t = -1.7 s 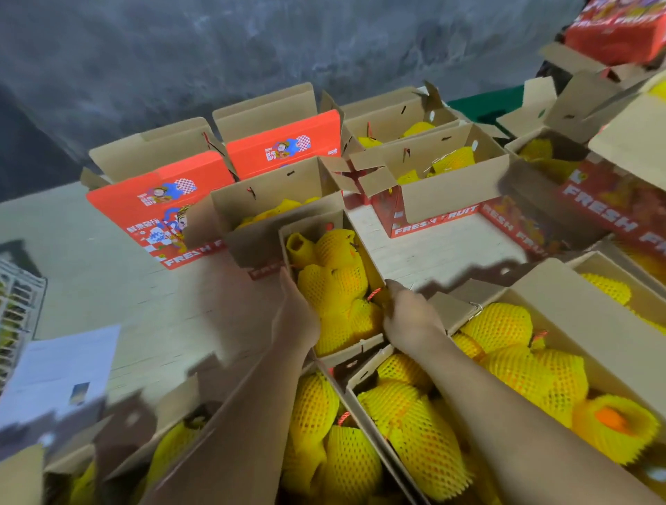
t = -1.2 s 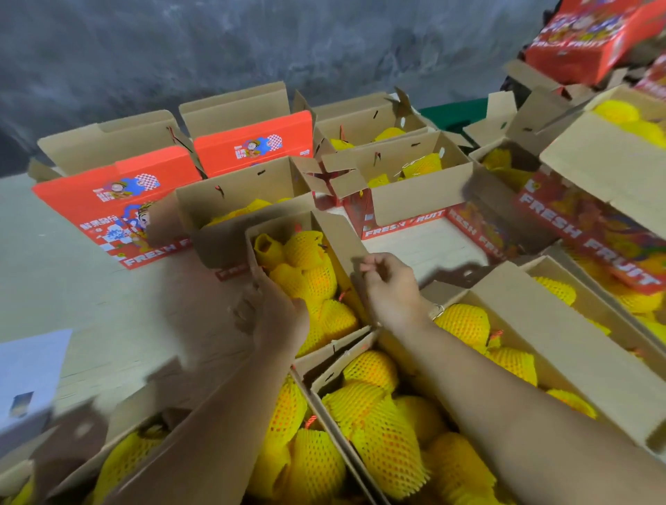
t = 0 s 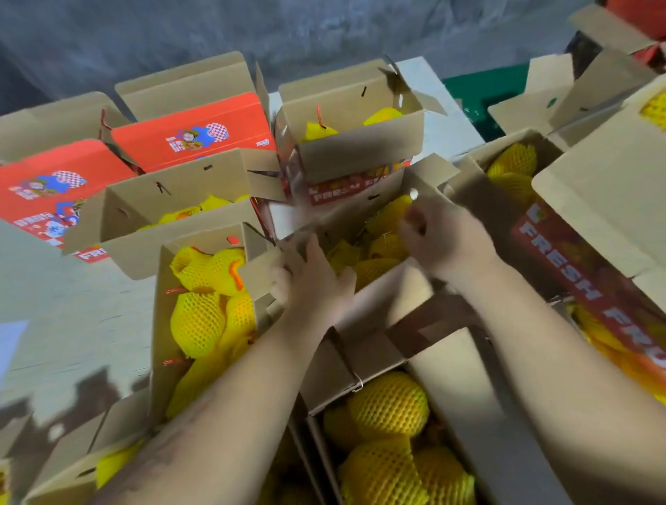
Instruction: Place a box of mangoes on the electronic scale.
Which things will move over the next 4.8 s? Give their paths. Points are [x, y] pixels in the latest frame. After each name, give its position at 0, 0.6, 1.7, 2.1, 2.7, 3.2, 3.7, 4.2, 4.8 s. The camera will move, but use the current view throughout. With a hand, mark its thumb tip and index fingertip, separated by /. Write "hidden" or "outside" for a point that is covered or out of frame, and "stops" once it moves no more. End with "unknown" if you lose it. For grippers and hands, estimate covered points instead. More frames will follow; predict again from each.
open cardboard box of mangoes: [369, 255] [362, 249] hidden hidden hidden outside outside outside outside
left hand: [344, 270]/[310, 234] [316, 295]/[254, 265] unknown
right hand: [407, 222]/[409, 215] [435, 188]/[421, 174] unknown

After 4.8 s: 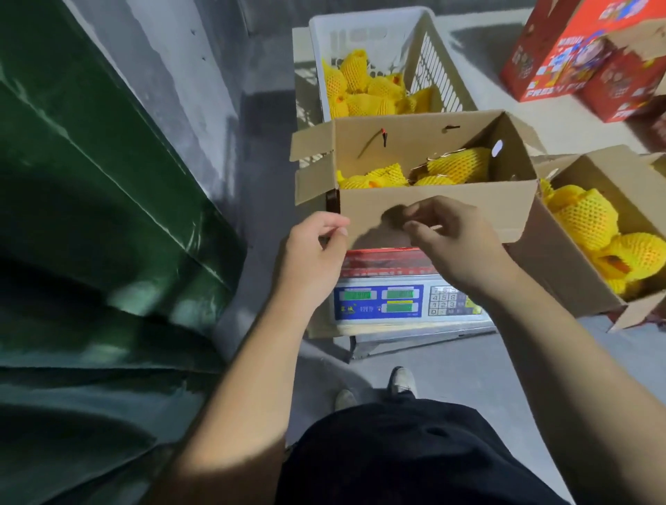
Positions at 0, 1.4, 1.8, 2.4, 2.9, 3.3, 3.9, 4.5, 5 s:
mango in yellow foam net: hidden hidden hidden [409, 134] [409, 134] [415, 154] [411, 154] outside [391, 128]
mango in yellow foam net: hidden hidden hidden [436, 113] [436, 113] [441, 117] [429, 110] outside [522, 31]
left hand: [338, 228]/[348, 221] [352, 251]/[374, 262] [385, 165]/[390, 212] [422, 76]/[430, 84] [402, 145]/[393, 137] [397, 167]/[391, 157] [411, 167]/[389, 149] outside [405, 109]/[377, 99]
right hand: [409, 221]/[402, 215] [387, 252]/[374, 258] [425, 202]/[411, 206] [453, 53]/[446, 54] [428, 143]/[413, 140] [430, 153]/[409, 137] [415, 155]/[405, 149] [444, 16]/outside [461, 117]/[473, 87]

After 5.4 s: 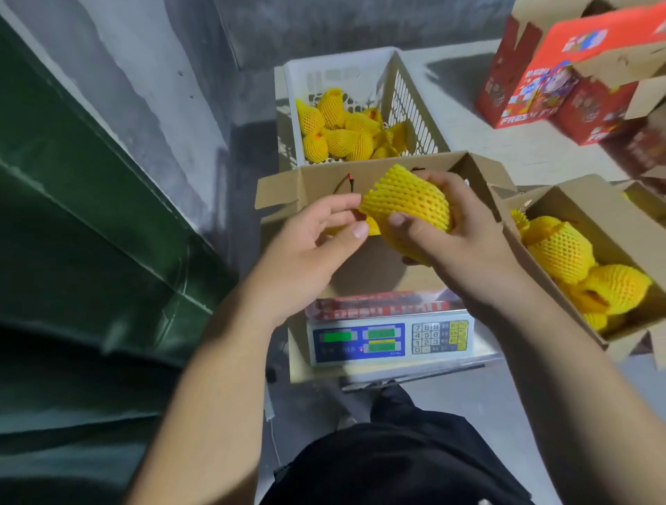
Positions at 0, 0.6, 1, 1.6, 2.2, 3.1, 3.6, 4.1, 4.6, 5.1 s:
mango in yellow foam net: [356, 201] [377, 205] stops
mango in yellow foam net: [408, 208] [327, 262] [324, 258] [340, 271] [357, 262] [363, 261] [438, 189] [449, 215] stops
left hand: [365, 225]/[364, 195] [356, 299]/[320, 231] [332, 295]/[307, 240] [362, 311]/[331, 251] [367, 302]/[342, 252] [330, 249]/[345, 256] [330, 255]/[338, 235] [328, 276]/[339, 260] [334, 292]/[338, 290] [345, 250]/[353, 250]
right hand: [393, 217]/[408, 184] [344, 277]/[354, 226] [360, 252]/[357, 218] [377, 253]/[372, 258] [392, 243]/[398, 237] [345, 280]/[358, 243] [403, 210]/[445, 148] [349, 282]/[339, 253] [355, 298]/[333, 282] [366, 254]/[342, 238]

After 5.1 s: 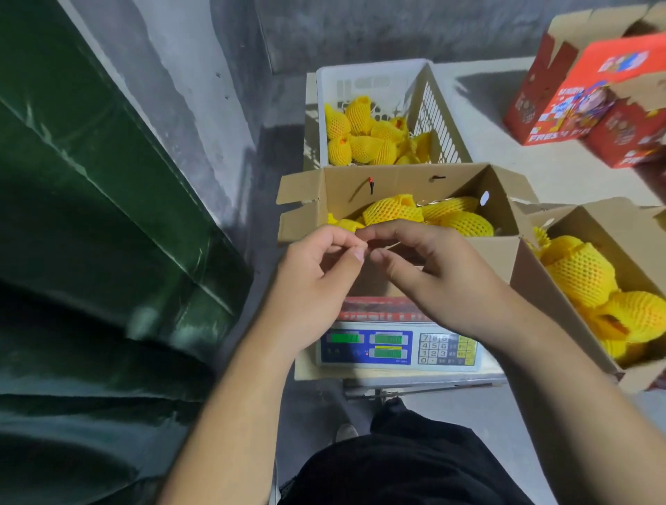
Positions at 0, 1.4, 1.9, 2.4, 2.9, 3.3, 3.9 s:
mango in yellow foam net: [383, 153] [383, 153] [389, 167] [388, 175] [371, 92] [380, 191] hidden
mango in yellow foam net: hidden [400, 177] [398, 187] [392, 191] [399, 105] [463, 175] [381, 223]
left hand: [358, 249]/[366, 250] [378, 175]/[391, 147] [380, 181]/[390, 159] [390, 176]/[389, 159] [387, 95]/[368, 70] [373, 136]/[365, 157] [377, 252]/[348, 188]
right hand: [378, 254]/[356, 237] [408, 178]/[404, 168] [409, 182]/[403, 162] [407, 183]/[400, 161] [401, 107]/[398, 75] [456, 140]/[459, 128] [390, 165]/[375, 228]

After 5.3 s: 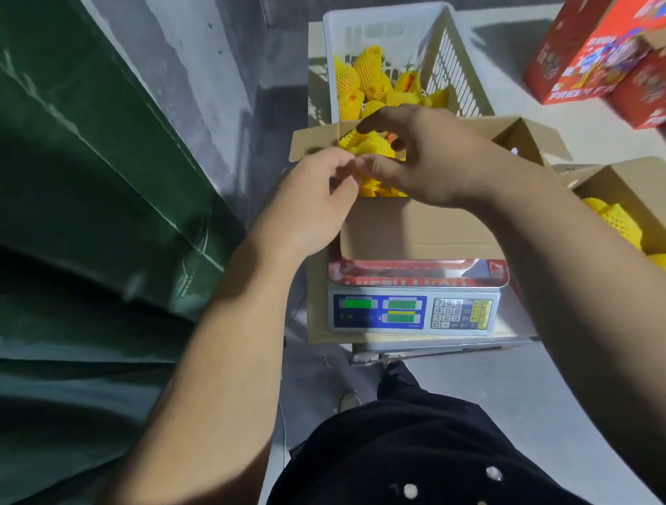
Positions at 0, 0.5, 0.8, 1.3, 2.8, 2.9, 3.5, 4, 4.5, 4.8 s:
mango in yellow foam net: [375, 156] [427, 183] stops
mango in yellow foam net: [374, 109] [374, 109] [374, 109] [380, 123] [466, 151] stops
mango in yellow foam net: [435, 100] [435, 100] [431, 102] [425, 106] [534, 166] [515, 178] [398, 173] [464, 128] [371, 179] [363, 184]
left hand: [355, 171]/[365, 161] [371, 75]/[381, 72] [379, 125]/[372, 130] [398, 120]/[365, 114] [388, 126]/[389, 126] [377, 152]/[378, 139] [386, 230]/[370, 172] [359, 210]/[350, 163] [343, 224]/[344, 196] [341, 220]/[343, 194]
right hand: [358, 158]/[360, 124] [445, 90]/[444, 76] [424, 120]/[414, 98] [418, 123]/[412, 103] [526, 138]/[531, 123] [508, 149]/[505, 135] [369, 172]/[374, 148] [442, 107]/[451, 101] [339, 211]/[359, 170] [346, 212]/[345, 159]

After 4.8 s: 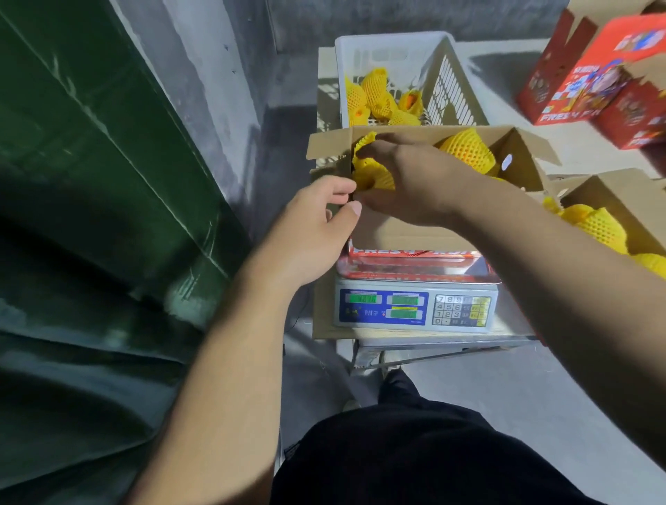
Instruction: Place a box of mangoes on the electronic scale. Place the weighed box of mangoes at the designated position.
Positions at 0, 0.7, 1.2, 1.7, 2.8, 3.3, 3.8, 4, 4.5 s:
open cardboard box of mangoes: [437, 190] [437, 190] [437, 190] [420, 205] [458, 214] outside outside outside [614, 172]
left hand: [357, 200]/[357, 180] [338, 215]/[344, 197] [355, 195]/[361, 173] [374, 159]/[348, 122] unknown
right hand: [360, 196]/[359, 152] [449, 190]/[452, 155] [484, 201]/[489, 175] [511, 167]/[520, 128] outside outside outside outside outside

